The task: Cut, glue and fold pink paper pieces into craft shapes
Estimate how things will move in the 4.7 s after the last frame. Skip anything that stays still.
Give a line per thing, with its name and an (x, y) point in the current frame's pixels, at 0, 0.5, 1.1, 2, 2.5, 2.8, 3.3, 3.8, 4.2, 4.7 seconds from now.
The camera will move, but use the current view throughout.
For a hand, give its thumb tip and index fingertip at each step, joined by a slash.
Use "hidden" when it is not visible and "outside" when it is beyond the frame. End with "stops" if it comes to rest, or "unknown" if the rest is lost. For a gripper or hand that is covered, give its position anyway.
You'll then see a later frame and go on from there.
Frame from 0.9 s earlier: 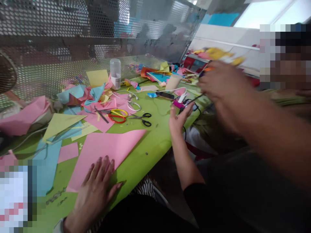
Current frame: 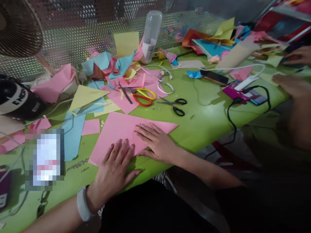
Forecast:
left hand: (139, 170)/(134, 146) (137, 168)/(136, 145) (137, 167)/(138, 143) (136, 165)/(140, 144) (138, 168)/(136, 145) (139, 171)/(135, 147) (126, 189)/(127, 157) (156, 179)/(141, 145) stops
right hand: (137, 155)/(134, 132) (137, 154)/(134, 131) (137, 154)/(133, 131) (150, 149)/(146, 125) (164, 140)/(166, 114) (140, 165)/(133, 136) (144, 166)/(135, 136) (141, 163)/(134, 135) (159, 148)/(156, 121) (135, 161)/(128, 135)

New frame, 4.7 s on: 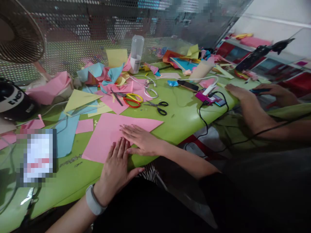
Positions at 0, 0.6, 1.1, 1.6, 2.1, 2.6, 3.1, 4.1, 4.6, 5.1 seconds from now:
large folded pink paper sheet: (115, 131) (115, 131) (115, 135) (116, 135) (114, 140) (112, 140) (109, 145) (108, 147) (103, 135) (103, 137)
left hand: (145, 171)/(130, 142) (140, 177)/(128, 141) (120, 183)/(120, 152) (118, 173)/(116, 148) (119, 130)/(117, 116) (120, 127)/(117, 120) (118, 121)/(113, 125) (112, 121)/(108, 127) (92, 118)/(90, 118) (91, 120)/(90, 122)
right hand: (126, 154)/(120, 132) (142, 143)/(138, 122) (138, 132)/(142, 122) (138, 133)/(144, 129) (139, 133)/(139, 125) (125, 126)/(125, 120) (119, 123)/(124, 125) (120, 123)/(124, 122) (133, 95)/(129, 101) (129, 100)/(130, 104)

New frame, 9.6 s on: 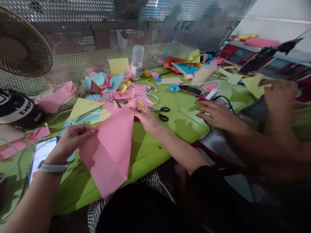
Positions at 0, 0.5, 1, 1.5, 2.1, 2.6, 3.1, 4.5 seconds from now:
large folded pink paper sheet: (110, 146) (107, 143) (108, 143) (109, 141) (111, 141) (110, 147) (110, 155) (115, 156)
left hand: (99, 131)/(97, 132) (96, 129)/(94, 129) (95, 129)/(92, 129) (94, 129)/(94, 130) (94, 130)/(95, 132) (98, 133)/(98, 135) (104, 137)/(99, 139) (109, 139)/(104, 145)

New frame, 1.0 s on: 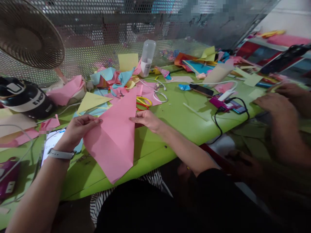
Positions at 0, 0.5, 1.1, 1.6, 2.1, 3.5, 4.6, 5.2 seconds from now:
large folded pink paper sheet: (114, 137) (111, 137) (113, 136) (115, 141) (118, 149) (119, 151) (123, 151) (125, 153)
left hand: (103, 122)/(100, 123) (102, 123)/(102, 124) (102, 123)/(103, 126) (106, 126)/(105, 128) (111, 131)/(105, 133) (116, 133)/(110, 139) (122, 132)/(134, 129) (149, 134)/(145, 119)
right hand: (128, 120)/(132, 121) (129, 119)/(130, 120) (129, 118)/(133, 119) (136, 104)/(136, 107) (138, 108)/(141, 108) (142, 113)/(145, 114) (143, 115)/(147, 112) (145, 114)/(146, 113)

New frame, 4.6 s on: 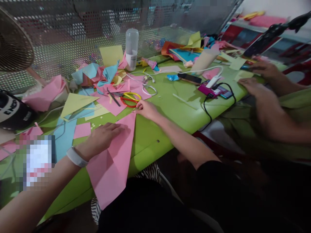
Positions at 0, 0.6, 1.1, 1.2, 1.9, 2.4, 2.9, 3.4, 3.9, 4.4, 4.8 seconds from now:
large folded pink paper sheet: (112, 155) (114, 157) (114, 158) (113, 156) (109, 147) (109, 147) (109, 147) (109, 147) (109, 147) (111, 141) (106, 123)
left hand: (112, 133)/(124, 128) (140, 132)/(135, 116) (140, 154)/(136, 134) (140, 165)/(137, 140) (132, 186)/(136, 165) (131, 200)/(132, 163) (131, 205)/(133, 164) (127, 210)/(131, 172) (117, 210)/(126, 187) (100, 170)/(103, 151) (71, 149)/(47, 126)
right hand: (133, 112)/(136, 109) (134, 111)/(136, 109) (135, 111)/(137, 110) (136, 111)/(137, 110) (137, 111)/(138, 109) (142, 106)/(143, 103) (135, 139)/(128, 119) (138, 129)/(134, 111) (137, 128)/(133, 112) (126, 135)/(120, 123) (126, 119)/(130, 108)

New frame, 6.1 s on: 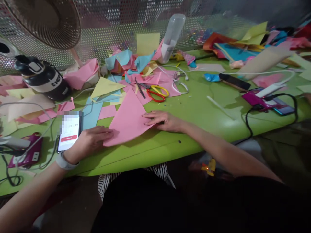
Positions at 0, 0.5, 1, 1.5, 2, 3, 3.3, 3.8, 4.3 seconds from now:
large folded pink paper sheet: (130, 120) (127, 114) (128, 113) stops
left hand: (108, 140)/(116, 135) (109, 125)/(104, 125) (131, 143)/(131, 119) (134, 148)/(130, 122) (135, 155)/(130, 124) (135, 151)/(128, 122) (134, 150)/(129, 122) (133, 149)/(129, 121) (133, 148)/(129, 121)
right hand: (151, 129)/(144, 126) (141, 111)/(149, 115) (141, 111)/(146, 113) (138, 129)/(132, 115) (137, 141)/(128, 122) (136, 140)/(128, 121) (136, 141)/(128, 121) (134, 146)/(125, 125) (134, 146)/(126, 124)

